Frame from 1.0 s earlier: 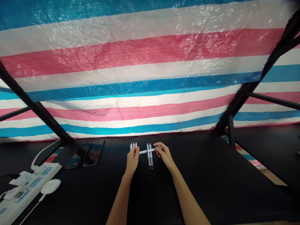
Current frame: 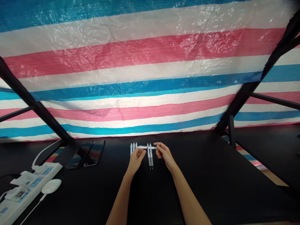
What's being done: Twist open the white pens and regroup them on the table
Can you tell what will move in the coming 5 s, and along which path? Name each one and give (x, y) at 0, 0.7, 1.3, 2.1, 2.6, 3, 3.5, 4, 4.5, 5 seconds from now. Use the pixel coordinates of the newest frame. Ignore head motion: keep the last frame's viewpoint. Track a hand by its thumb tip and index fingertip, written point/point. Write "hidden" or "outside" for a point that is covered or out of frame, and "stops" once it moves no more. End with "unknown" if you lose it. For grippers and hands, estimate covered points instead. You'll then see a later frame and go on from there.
white retractable pen: (148, 148) (136, 148) (141, 152) (142, 156) (143, 156) (142, 155) (139, 154) stops
left hand: (145, 149)/(143, 154) (136, 146)/(137, 149) (142, 149)/(134, 139) (143, 149)/(134, 138) (145, 151)/(140, 139) (144, 150)/(138, 139) (139, 150)/(137, 148) (139, 152)/(138, 147) (137, 151)/(138, 148) (135, 150)/(136, 147)
right hand: (156, 145)/(153, 145) (153, 147)/(151, 146) (154, 146)/(153, 147) (154, 146)/(152, 147) (154, 146)/(152, 147) (154, 147)/(152, 147) (154, 147)/(152, 148) (153, 149)/(152, 149) (148, 157)/(151, 158) (147, 157)/(149, 160)

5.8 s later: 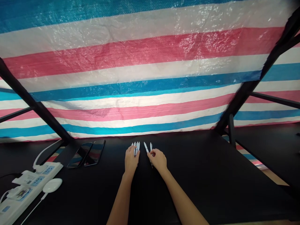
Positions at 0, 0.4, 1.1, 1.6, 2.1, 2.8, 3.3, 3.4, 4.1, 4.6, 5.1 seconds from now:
white retractable pen: (148, 153) (150, 145) (149, 150) (148, 151) (149, 149) (149, 150) (150, 149) (149, 150) (142, 147) (143, 148) (144, 148)
left hand: (138, 150)/(138, 147) (136, 148)/(136, 144) (142, 150)/(144, 144) (140, 147)/(141, 152) (140, 148)/(142, 145) (140, 147)/(142, 150) (141, 148)/(143, 149) (141, 147)/(142, 152) (128, 145)/(132, 153) (130, 145)/(132, 154) (131, 145)/(133, 154)
right hand: (149, 152)/(150, 157) (152, 145)/(151, 150) (156, 151)/(151, 151) (156, 148)/(155, 147) (158, 148)/(157, 146) (159, 149)/(157, 146) (159, 147)/(158, 147) (158, 147)/(158, 147) (159, 145)/(160, 141) (161, 145)/(161, 141) (159, 146)/(159, 142)

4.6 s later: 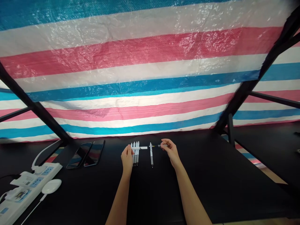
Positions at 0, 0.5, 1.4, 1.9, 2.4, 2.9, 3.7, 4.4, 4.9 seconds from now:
left hand: (130, 145)/(131, 154) (131, 145)/(133, 154) (139, 146)/(140, 147) (139, 147)/(139, 147) (139, 147)/(138, 147) (136, 146)/(136, 146) stops
right hand: (161, 145)/(161, 141) (159, 146)/(159, 142) (156, 147)/(156, 143) (157, 144)/(156, 144) (157, 143)/(156, 144) (156, 144)/(155, 143) (158, 142)/(161, 155) (156, 144)/(155, 146) (157, 143)/(158, 151)

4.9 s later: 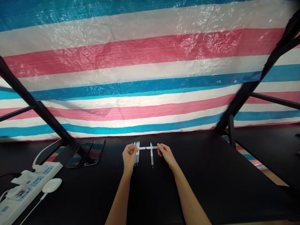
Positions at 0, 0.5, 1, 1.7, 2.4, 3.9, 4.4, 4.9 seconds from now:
white retractable pen: (148, 148) (148, 149) (149, 143) (142, 156) (144, 163) (144, 162) (142, 160) (137, 152)
left hand: (137, 147)/(135, 146) (138, 147)/(135, 149) (139, 146)/(134, 142) (138, 145)/(132, 139) (145, 148)/(144, 143) (145, 148)/(143, 144) (143, 147)/(138, 146) (140, 147)/(136, 146)
right hand: (157, 143)/(159, 152) (157, 143)/(160, 154) (158, 142)/(157, 152) (154, 146)/(151, 152) (169, 140)/(167, 144) (166, 140)/(165, 144) stops

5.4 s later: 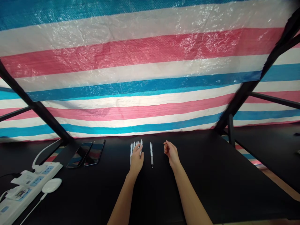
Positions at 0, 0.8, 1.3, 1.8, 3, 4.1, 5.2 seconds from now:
white retractable pen: (151, 155) (151, 155) (152, 154) (152, 154) (151, 147) stops
left hand: (142, 152)/(144, 145) (138, 153)/(138, 145) (140, 152)/(140, 147) (139, 151)/(140, 148) (143, 149)/(142, 142) (142, 148)/(144, 146) (142, 147)/(143, 147)
right hand: (165, 140)/(164, 144) (160, 142)/(159, 147) (149, 157)/(149, 156) (152, 158)/(149, 157) (156, 145)/(153, 148) (161, 142)/(161, 141) (161, 142)/(161, 141)

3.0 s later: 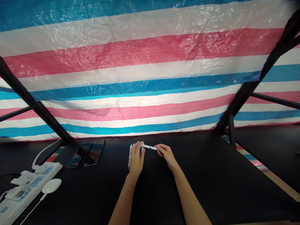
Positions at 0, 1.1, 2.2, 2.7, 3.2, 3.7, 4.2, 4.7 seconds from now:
white retractable pen: (142, 148) (144, 154) stops
white retractable pen: (152, 148) (153, 147) (153, 147) (153, 147) (153, 147) (151, 148) (147, 146) (146, 147)
left hand: (143, 149)/(143, 142) (143, 148)/(144, 147) (142, 147)/(143, 147) (142, 147)/(143, 148) (141, 147)/(143, 149) (139, 147)/(141, 154) (133, 145)/(135, 155) (132, 145)/(134, 155)
right hand: (156, 145)/(154, 148) (161, 142)/(162, 142) (161, 142)/(161, 142) (161, 142)/(161, 142) (161, 142)/(161, 142) (160, 143)/(160, 142) (161, 144)/(162, 140) (168, 144)/(168, 140)

